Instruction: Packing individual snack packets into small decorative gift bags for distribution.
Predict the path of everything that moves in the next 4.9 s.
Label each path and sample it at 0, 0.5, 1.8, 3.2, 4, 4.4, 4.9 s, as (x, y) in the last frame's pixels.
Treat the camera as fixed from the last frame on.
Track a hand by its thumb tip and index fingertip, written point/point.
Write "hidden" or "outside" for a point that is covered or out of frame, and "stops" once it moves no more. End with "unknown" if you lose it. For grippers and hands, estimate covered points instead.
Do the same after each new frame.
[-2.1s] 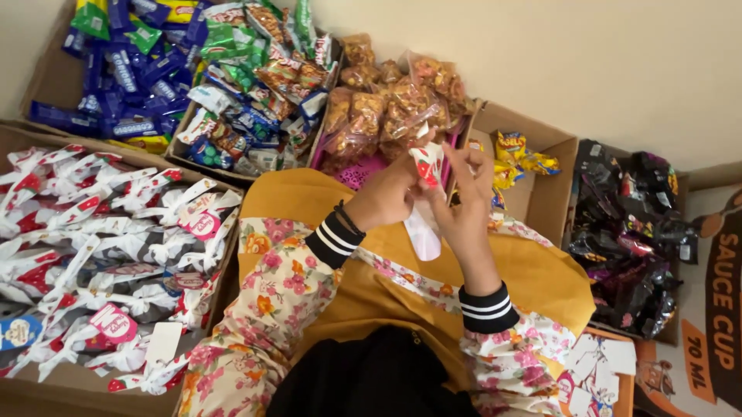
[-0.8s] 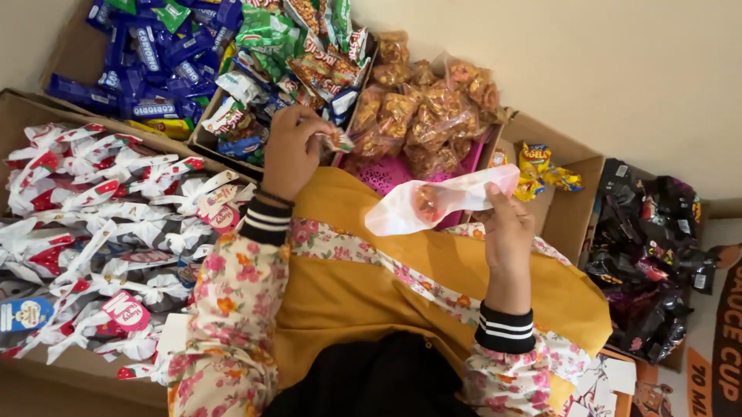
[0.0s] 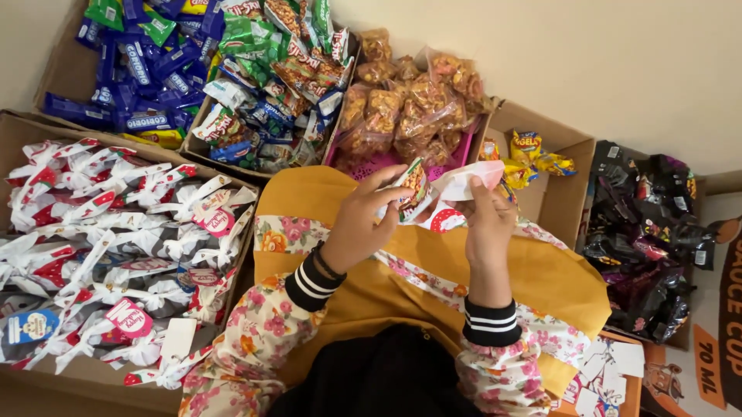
white strawberry-print gift bag: (446, 199) (416, 187) (406, 187) (428, 203) (481, 294) (493, 320) (512, 347)
green and white nut snack packet: (410, 189) (401, 162) (392, 193) (412, 205) (448, 275) (469, 316) (508, 337)
blue biscuit packet: hidden hidden (162, 122) (355, 205) (470, 283) (485, 322) (525, 347)
left hand: (395, 205)/(416, 191) (401, 191)/(407, 166) (173, 113)/(160, 105) (337, 202)/(325, 185) (472, 305)/(475, 296) (462, 305)/(477, 291) (453, 375)/(459, 270)
right hand: (477, 182)/(466, 185) (423, 209)/(413, 218) (461, 176)/(454, 165) (471, 202)/(466, 199) (499, 296)/(489, 305) (541, 328)/(527, 333) (585, 347)/(590, 348)

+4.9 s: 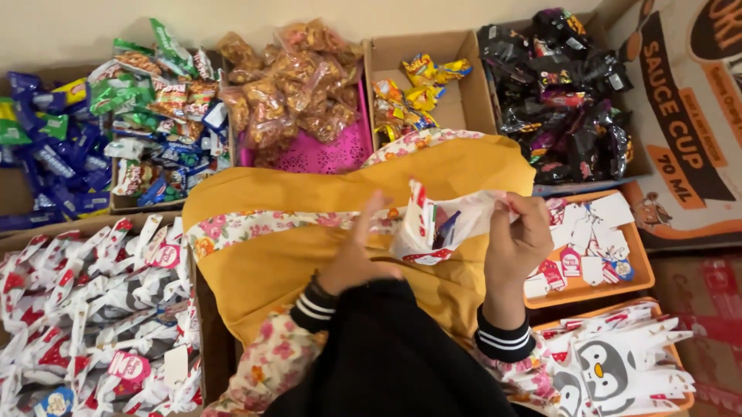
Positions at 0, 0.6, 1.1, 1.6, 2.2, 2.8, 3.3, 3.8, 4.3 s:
white strawberry-print gift bag: (438, 232) (469, 228) (489, 251) (509, 279) (509, 271) (502, 268) (511, 264) (525, 278) (525, 282)
white paper gift tag: hidden hidden hidden hidden hidden (538, 250) (573, 247) (628, 262) (626, 279)
left hand: (405, 280)/(378, 192) (467, 244)/(449, 209) (479, 262)/(472, 232) (513, 269)/(514, 274) (496, 258)/(492, 265) (490, 248)/(489, 244) (500, 241)/(487, 256) (506, 256)/(487, 278) (506, 260)/(494, 279)
right hand: (497, 200)/(497, 198) (470, 244)/(533, 193) (477, 277)/(500, 255) (527, 272)/(521, 253) (556, 263)/(545, 254) (532, 256)/(538, 247) (589, 261)/(580, 261) (650, 294)/(653, 299) (630, 301)/(638, 308)

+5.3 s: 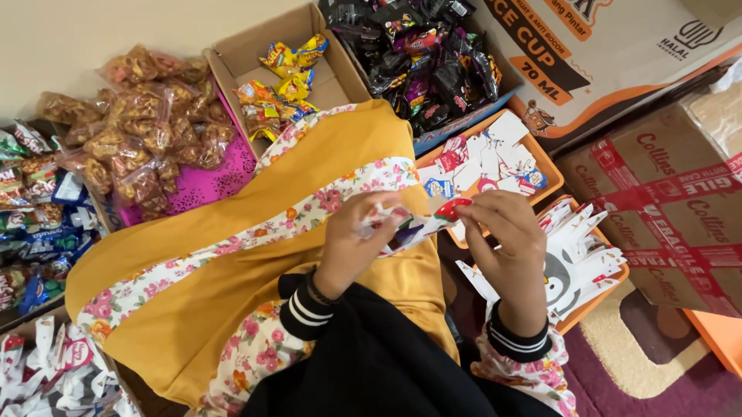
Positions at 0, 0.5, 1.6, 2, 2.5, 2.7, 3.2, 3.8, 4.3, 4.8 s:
white strawberry-print gift bag: (400, 228) (425, 222) (399, 217) (399, 231) (382, 249) (381, 232) (366, 213) (320, 213) (300, 211) (171, 234)
left hand: (402, 217)/(399, 197) (422, 238)/(424, 213) (375, 212)/(382, 234) (393, 233)/(392, 237) (372, 215)/(386, 212) (378, 220)/(387, 202) (354, 206)/(361, 203) (258, 191)/(269, 199) (255, 190)/(271, 179) (178, 248)/(138, 230)
right hand: (466, 215)/(461, 209) (460, 214)/(467, 213) (432, 191)/(425, 185) (400, 216)/(396, 199) (400, 233)/(390, 229) (401, 223)/(390, 216) (405, 216)/(396, 213) (396, 211)/(386, 211) (344, 240)/(333, 246) (335, 212)/(320, 202)

